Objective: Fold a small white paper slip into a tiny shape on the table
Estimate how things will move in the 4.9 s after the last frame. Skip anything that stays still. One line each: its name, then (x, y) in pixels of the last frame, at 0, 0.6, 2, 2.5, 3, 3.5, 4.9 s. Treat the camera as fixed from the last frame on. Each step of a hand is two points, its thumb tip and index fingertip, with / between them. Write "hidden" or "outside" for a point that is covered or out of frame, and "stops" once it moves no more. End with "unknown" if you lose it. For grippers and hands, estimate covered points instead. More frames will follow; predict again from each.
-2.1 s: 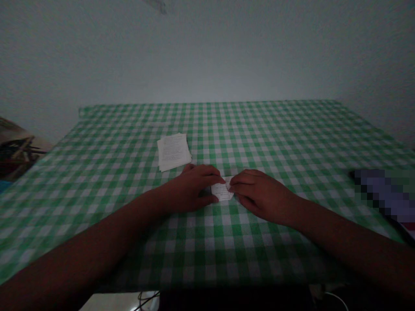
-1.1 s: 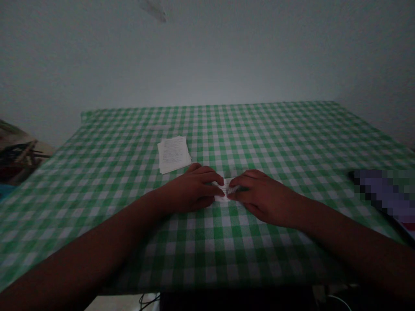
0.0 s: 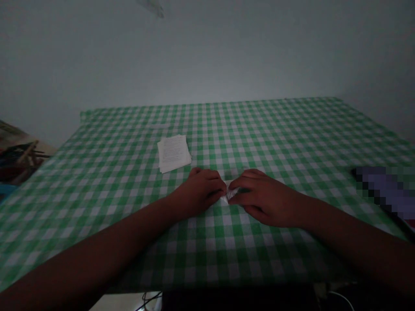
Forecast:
left hand: (223, 193)/(225, 196) (225, 192)/(226, 194) (225, 195)/(225, 194) (224, 201)/(225, 193) stops
right hand: (242, 205)/(229, 206) (243, 208)/(230, 209) (244, 204)/(230, 205) (244, 204)/(226, 201) (245, 204)/(226, 202) (243, 202)/(228, 198) (241, 205)/(229, 195)

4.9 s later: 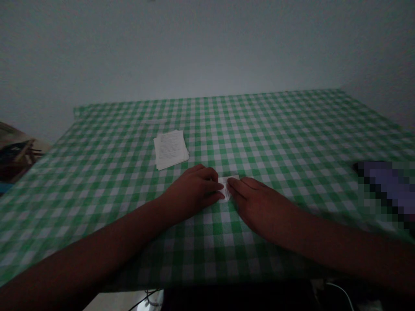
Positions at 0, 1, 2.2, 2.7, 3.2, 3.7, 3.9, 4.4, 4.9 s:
left hand: (222, 197)/(223, 192) (222, 197)/(223, 192) (223, 197)/(224, 191) (224, 197)/(225, 192) (224, 196)/(225, 190) (222, 194)/(225, 190) (220, 193)/(223, 190) (215, 190)/(223, 191) (216, 191)/(223, 190)
right hand: (239, 202)/(227, 191) (240, 202)/(224, 188) (240, 199)/(225, 189) (230, 196)/(222, 191) (227, 197)/(223, 191) (226, 199)/(224, 191) (227, 199)/(222, 190) (227, 199)/(221, 189) (225, 196)/(223, 191)

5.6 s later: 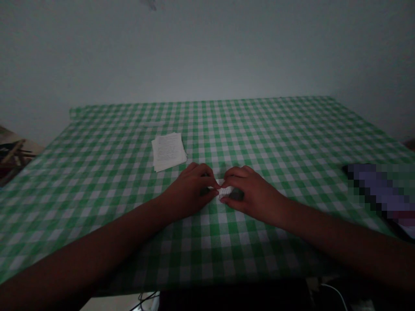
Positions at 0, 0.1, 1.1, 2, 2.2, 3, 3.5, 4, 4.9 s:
left hand: (216, 193)/(220, 190) (215, 192)/(220, 190) (222, 201)/(222, 189) (209, 191)/(218, 187) (207, 190)/(218, 186) (212, 198)/(219, 195) (212, 195)/(218, 187) (201, 183)/(209, 178) (212, 189)/(222, 188)
right hand: (222, 200)/(220, 191) (223, 200)/(220, 191) (229, 195)/(223, 194) (229, 196)/(217, 191) (231, 198)/(218, 192) (231, 196)/(219, 193) (231, 197)/(221, 195) (231, 196)/(219, 191) (233, 205)/(222, 204)

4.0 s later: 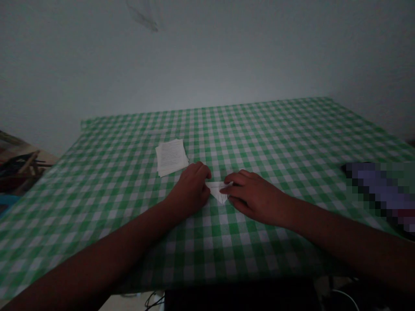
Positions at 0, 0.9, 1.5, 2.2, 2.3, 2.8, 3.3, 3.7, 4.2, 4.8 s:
left hand: (203, 185)/(210, 181) (213, 192)/(223, 191) (212, 195)/(219, 192) (214, 204)/(221, 202) (214, 204)/(219, 203) (215, 202)/(219, 201) (220, 198)/(223, 195) (221, 193)/(219, 195) (218, 185)/(216, 188) (216, 183)/(220, 179)
right hand: (232, 198)/(220, 194) (233, 206)/(223, 206) (235, 199)/(226, 197) (233, 201)/(227, 199) (232, 203)/(224, 198) (230, 204)/(223, 198) (226, 193)/(224, 194) (226, 189)/(227, 190) (228, 197)/(218, 187) (228, 198)/(218, 185)

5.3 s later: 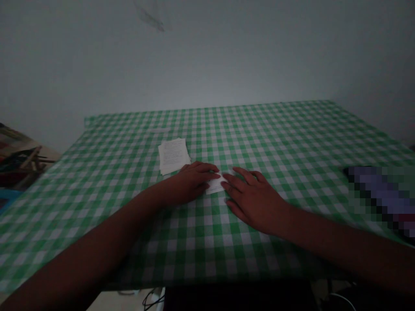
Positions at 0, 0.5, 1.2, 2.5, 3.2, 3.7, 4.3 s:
left hand: (205, 186)/(221, 178) (214, 185)/(222, 179) (213, 184)/(221, 179) (208, 185)/(221, 177) (216, 187)/(218, 186) (212, 188)/(218, 188) (211, 188)/(224, 185)
right hand: (228, 201)/(222, 185) (227, 204)/(217, 187) (226, 203)/(220, 184) (235, 200)/(235, 181) (236, 196)/(234, 181) stops

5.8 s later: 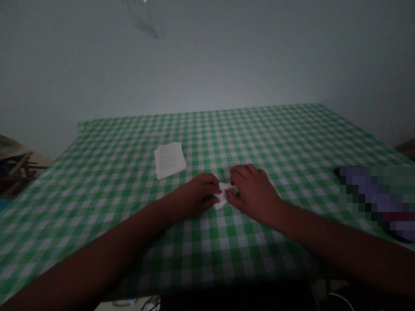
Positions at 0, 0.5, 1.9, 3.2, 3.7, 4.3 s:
small folded white paper slip: (222, 194) (224, 193) (217, 189) (223, 191) (224, 188) (223, 184)
left hand: (217, 202)/(222, 197) (213, 203)/(222, 198) (219, 211)/(221, 192) (217, 194)/(223, 191) (218, 195)/(220, 193) (215, 189)/(218, 187)
right hand: (228, 189)/(231, 184) (242, 179)/(243, 180) (229, 215)/(217, 197) (228, 193)/(232, 194) (229, 188)/(232, 189) (229, 203)/(221, 189)

